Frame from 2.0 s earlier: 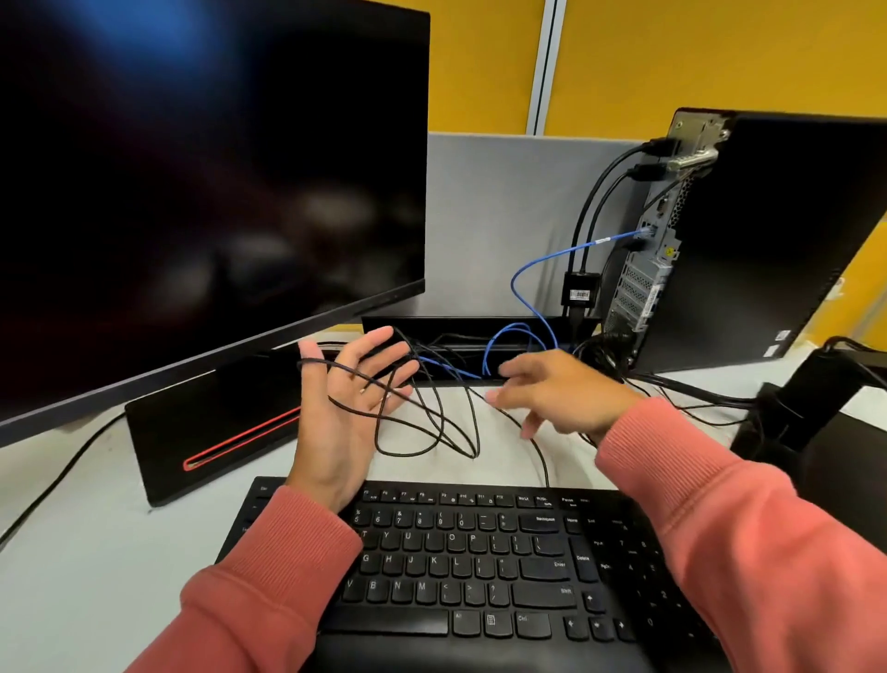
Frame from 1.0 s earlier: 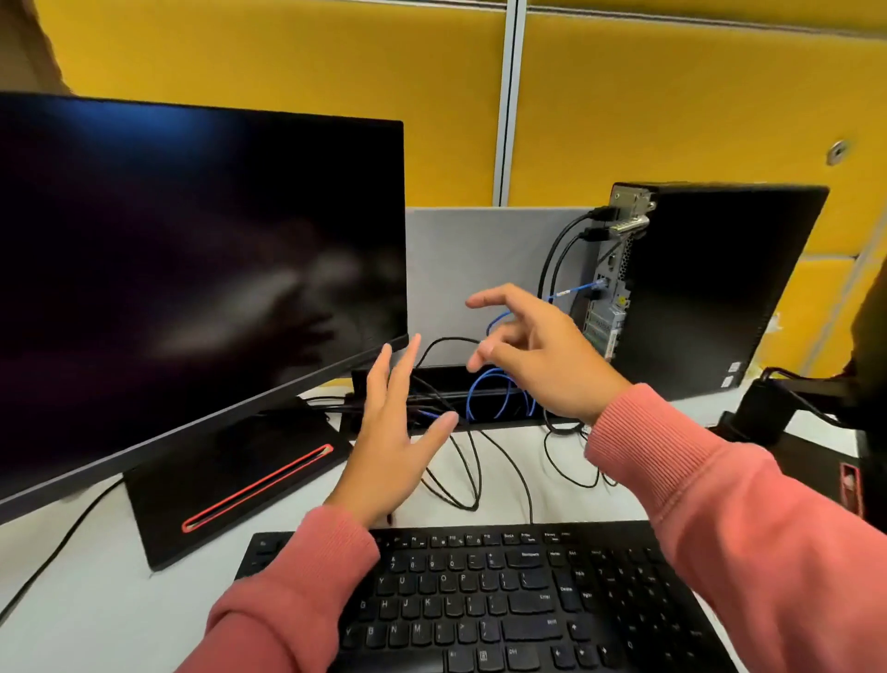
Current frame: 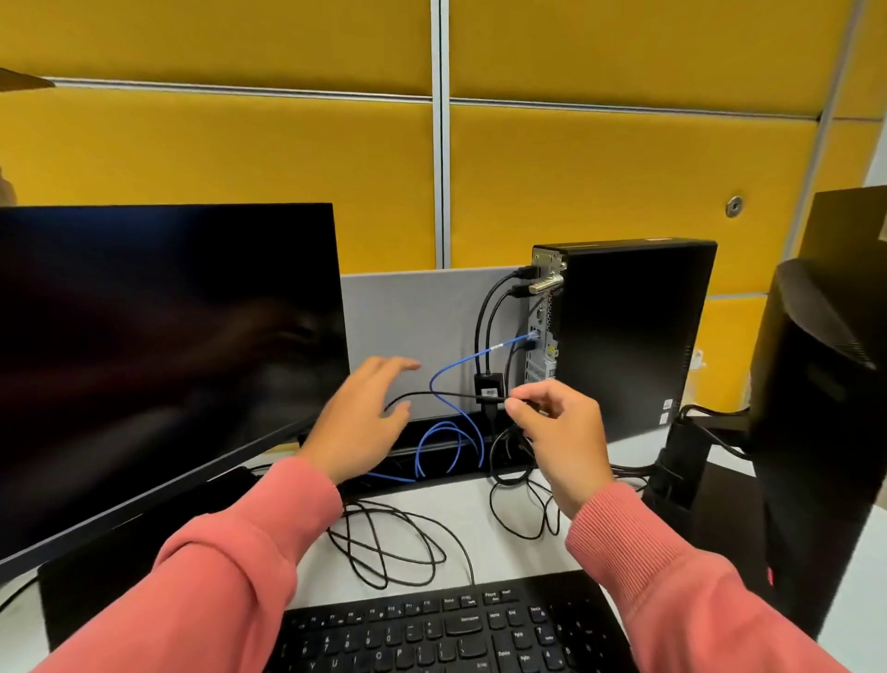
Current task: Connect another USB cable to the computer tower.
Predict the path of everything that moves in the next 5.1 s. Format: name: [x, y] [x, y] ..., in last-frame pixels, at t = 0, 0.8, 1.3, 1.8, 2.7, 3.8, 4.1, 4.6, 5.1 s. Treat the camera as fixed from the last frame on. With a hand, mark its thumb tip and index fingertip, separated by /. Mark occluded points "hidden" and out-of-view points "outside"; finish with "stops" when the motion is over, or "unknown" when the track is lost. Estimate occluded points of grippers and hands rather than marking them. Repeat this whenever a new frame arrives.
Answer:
black keyboard USB cable: [388, 516] [419, 530] [406, 528] [400, 527] [458, 323] [519, 336] [454, 362] [460, 365] [460, 366]
left hand: [409, 399]/[421, 361] [469, 407]/[477, 408] [450, 415]/[460, 404] [437, 417]/[445, 403] [451, 329]/[455, 327] [513, 341]/[516, 337] stops
right hand: [509, 403]/[509, 397] [485, 414]/[482, 371] [471, 414]/[471, 398] [456, 413]/[456, 400] [574, 251]/[558, 247] [567, 261]/[558, 247] stops

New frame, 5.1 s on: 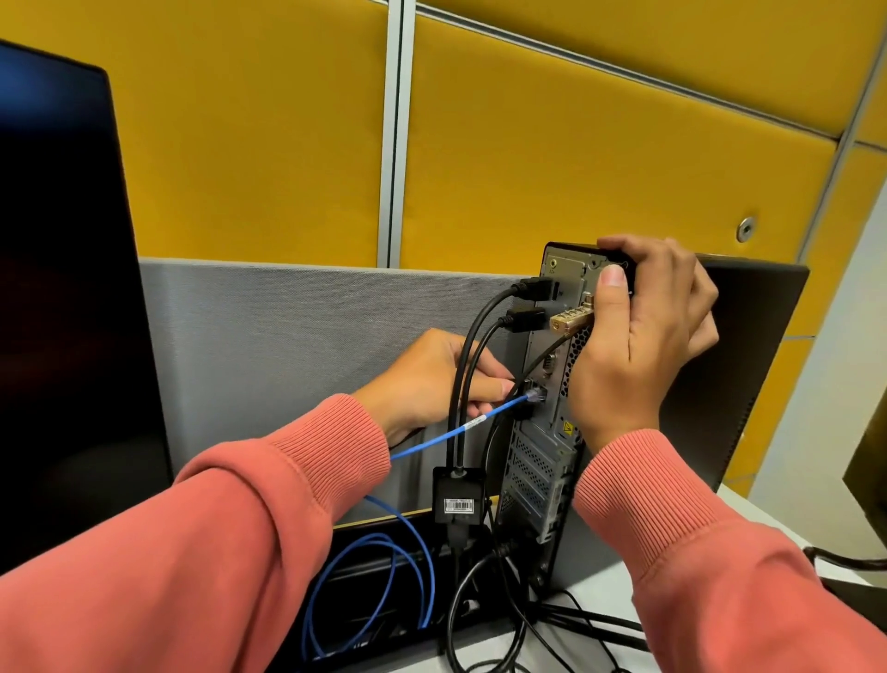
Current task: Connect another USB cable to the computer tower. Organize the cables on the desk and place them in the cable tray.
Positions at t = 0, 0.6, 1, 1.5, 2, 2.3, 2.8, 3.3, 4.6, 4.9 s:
black keyboard USB cable: [405, 440] [476, 394] [501, 387] [513, 390] [403, 443] [413, 436] [414, 441] outside outside outside
blue ethernet cable: [405, 525] [405, 525] [405, 525] [405, 525] [405, 525] [405, 525] [405, 525] [405, 525] [405, 525] [389, 508]
left hand: [502, 389]/[502, 387] [480, 400]/[487, 381] [490, 386]/[482, 394] [500, 391]/[495, 400] [507, 388]/[493, 397] [517, 388]/[507, 393] [480, 393]/[482, 405] [395, 448]/[425, 440] [144, 656]/[149, 672] outside/[215, 607]
right hand: [618, 274]/[605, 246] [616, 275]/[605, 244] [615, 273]/[604, 245] [614, 273]/[603, 245] [610, 272]/[602, 245] [609, 273]/[603, 247] [611, 275]/[605, 248] [602, 287]/[614, 238] outside [342, 656]/[315, 569]

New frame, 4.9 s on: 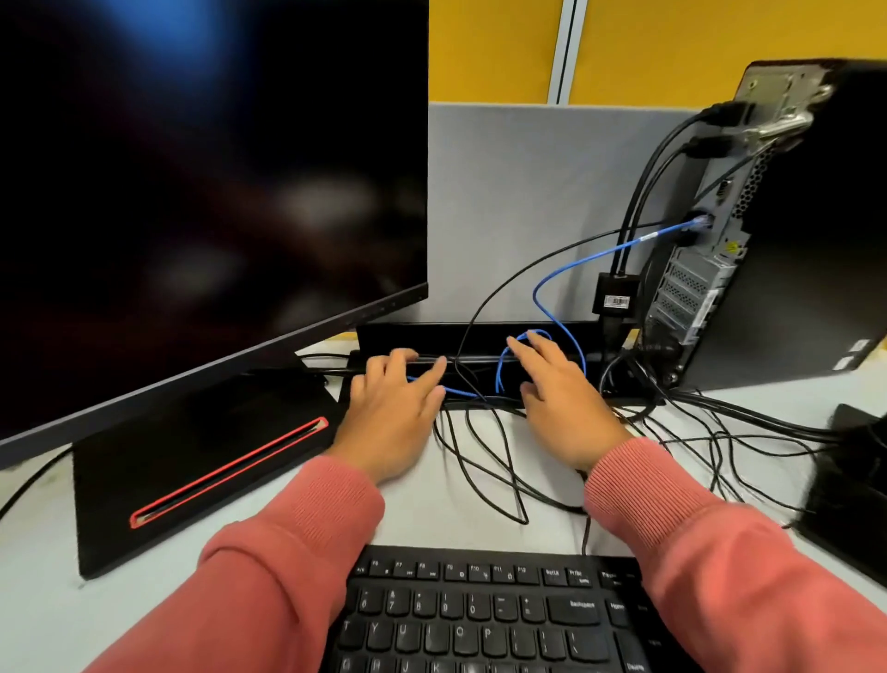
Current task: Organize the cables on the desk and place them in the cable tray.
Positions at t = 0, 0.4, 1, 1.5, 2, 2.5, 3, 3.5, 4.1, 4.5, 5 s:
black keyboard USB cable: [478, 437] [482, 437] [480, 429] [484, 424] [484, 420] [482, 424] stops
blue ethernet cable: [547, 322] [549, 332] [554, 336] [553, 332] [549, 335] [544, 337] [541, 339] [539, 337] stops
left hand: [438, 381]/[442, 353] [448, 374]/[452, 355] [448, 383]/[446, 383] [445, 369]/[438, 388] [445, 369]/[440, 388] stops
right hand: [528, 384]/[508, 336] [518, 378]/[503, 350] [499, 385]/[497, 375] [503, 387]/[494, 389] [500, 383]/[497, 349] [492, 385]/[489, 365] [500, 382]/[502, 396] [499, 385]/[500, 378] [500, 386]/[499, 379] [496, 388]/[500, 374] [500, 383]/[499, 383]

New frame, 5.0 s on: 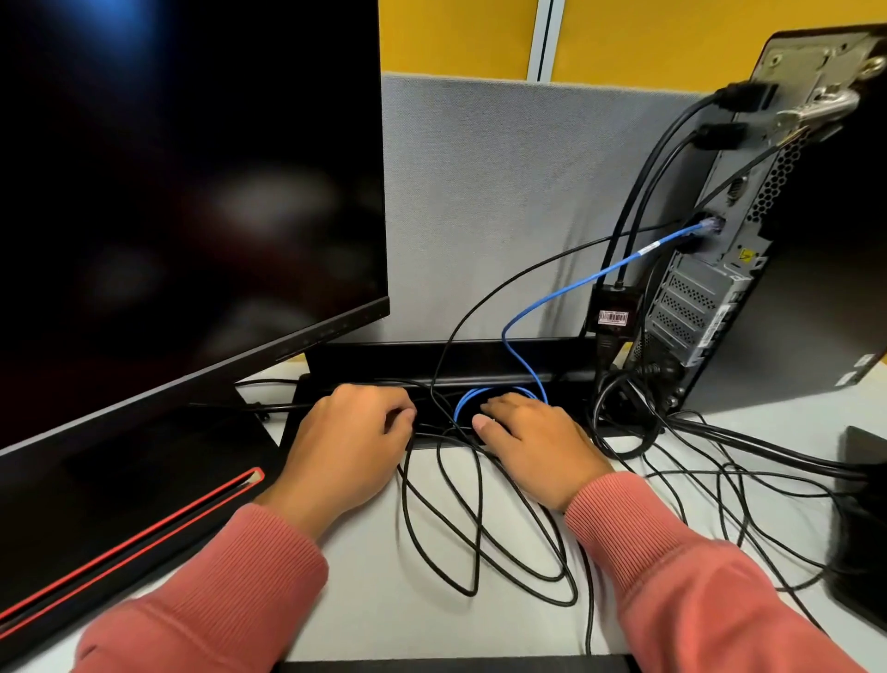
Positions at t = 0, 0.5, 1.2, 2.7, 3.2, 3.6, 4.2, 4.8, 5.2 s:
black keyboard USB cable: [457, 469] [457, 480] [443, 481] [399, 425] [439, 362] [433, 338] [421, 353] [469, 381] [479, 398]
blue ethernet cable: [527, 368] [524, 365] [512, 352] stops
left hand: [410, 398]/[412, 414] [426, 441]/[432, 410] [369, 409]/[389, 365] [359, 380]/[390, 368] [441, 308]/[474, 295] [413, 308]/[446, 322] [352, 333]/[389, 342] [435, 371]/[455, 393] [452, 387]/[447, 420]
right hand: [478, 412]/[476, 409] [470, 439]/[464, 423] [539, 467]/[527, 441] [624, 468]/[611, 475] [552, 307]/[477, 193] [542, 289]/[544, 289] [490, 404]/[470, 355] [532, 415]/[518, 413] [504, 439]/[508, 346]

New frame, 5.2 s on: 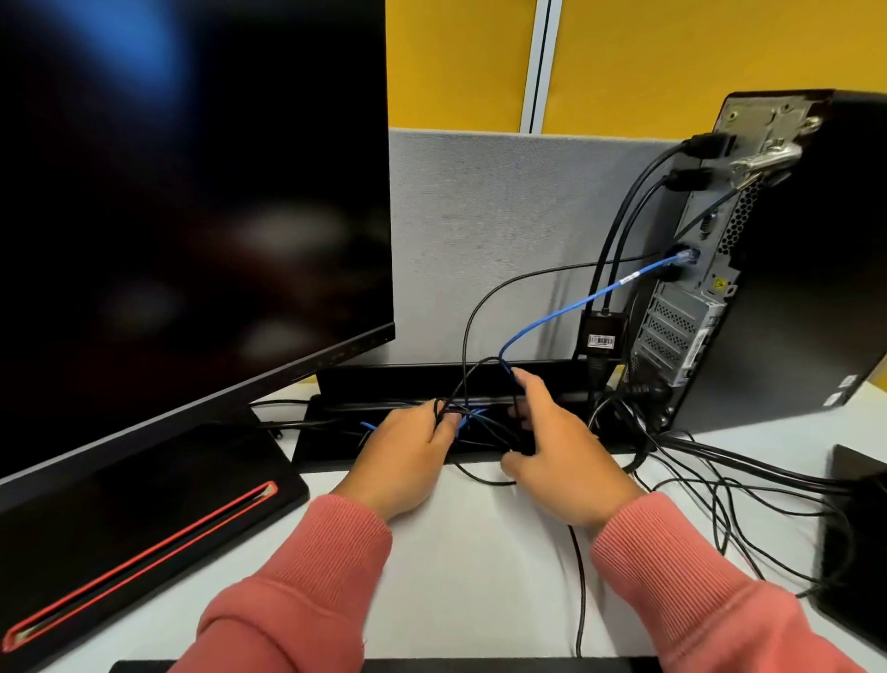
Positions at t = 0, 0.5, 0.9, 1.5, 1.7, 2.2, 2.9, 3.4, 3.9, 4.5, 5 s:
black keyboard USB cable: [478, 416] [476, 412] [477, 416] [448, 395] [442, 393] [474, 395] [458, 411] [479, 413] [481, 389] [478, 410] [483, 388]
blue ethernet cable: [507, 368] [507, 368] [507, 368] [507, 368] [507, 368] [507, 368] [519, 376] [523, 379] stops
left hand: [453, 406]/[448, 438] [443, 415]/[440, 434] [449, 429]/[450, 420] [428, 415]/[433, 411] [420, 424]/[432, 420] [470, 425]/[456, 431] [448, 430]/[447, 415] [467, 433]/[444, 425] [459, 428]/[440, 448] [464, 420]/[438, 440] [469, 429]/[437, 445]
right hand: [502, 455]/[504, 368] [510, 436]/[530, 419] [513, 456]/[520, 446] [507, 436]/[494, 385] [494, 430]/[477, 383] [508, 403]/[513, 421] [491, 429]/[485, 435] [478, 430]/[482, 441] [490, 432]/[492, 452] [498, 427]/[490, 432] [494, 426]/[491, 439]

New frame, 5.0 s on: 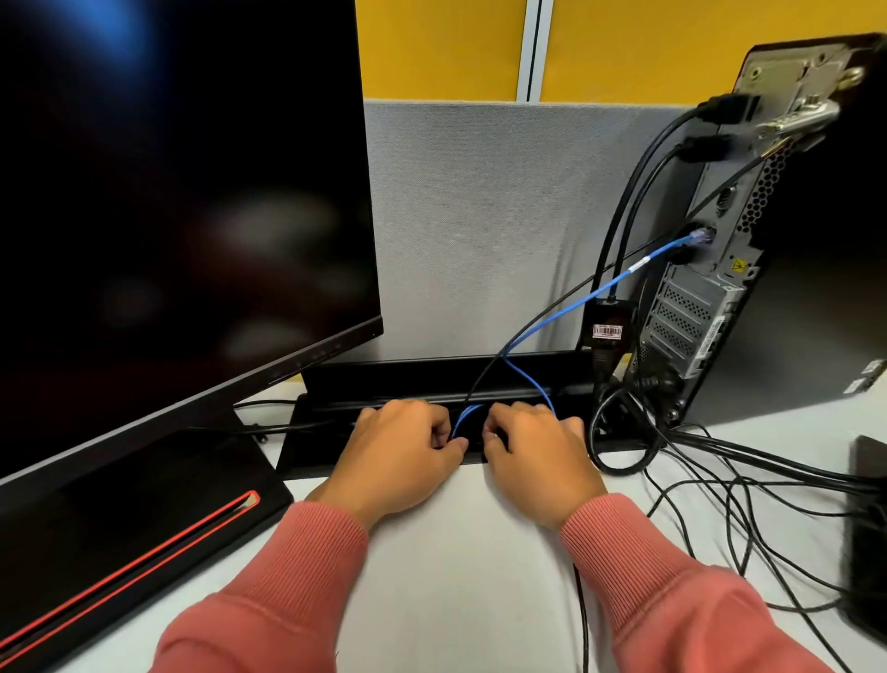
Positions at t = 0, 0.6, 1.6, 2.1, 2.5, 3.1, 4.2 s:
black keyboard USB cable: [471, 400] [480, 418] hidden hidden hidden hidden hidden
blue ethernet cable: [524, 375] [524, 375] [578, 414] stops
black mouse cable: [741, 513] [741, 513] [611, 499] [677, 483] [672, 475] [596, 452] [577, 506]
left hand: [466, 428]/[432, 447] [463, 438]/[447, 445] [513, 457]/[529, 447] [774, 657]/[756, 629] [761, 583]/[759, 555] [489, 289]/[543, 248] [594, 385]/[616, 381]
right hand: [493, 424]/[490, 437] [489, 430]/[489, 445] [718, 448]/[709, 457] [822, 625]/[795, 524] [803, 606]/[767, 503] [785, 559]/[773, 557] outside

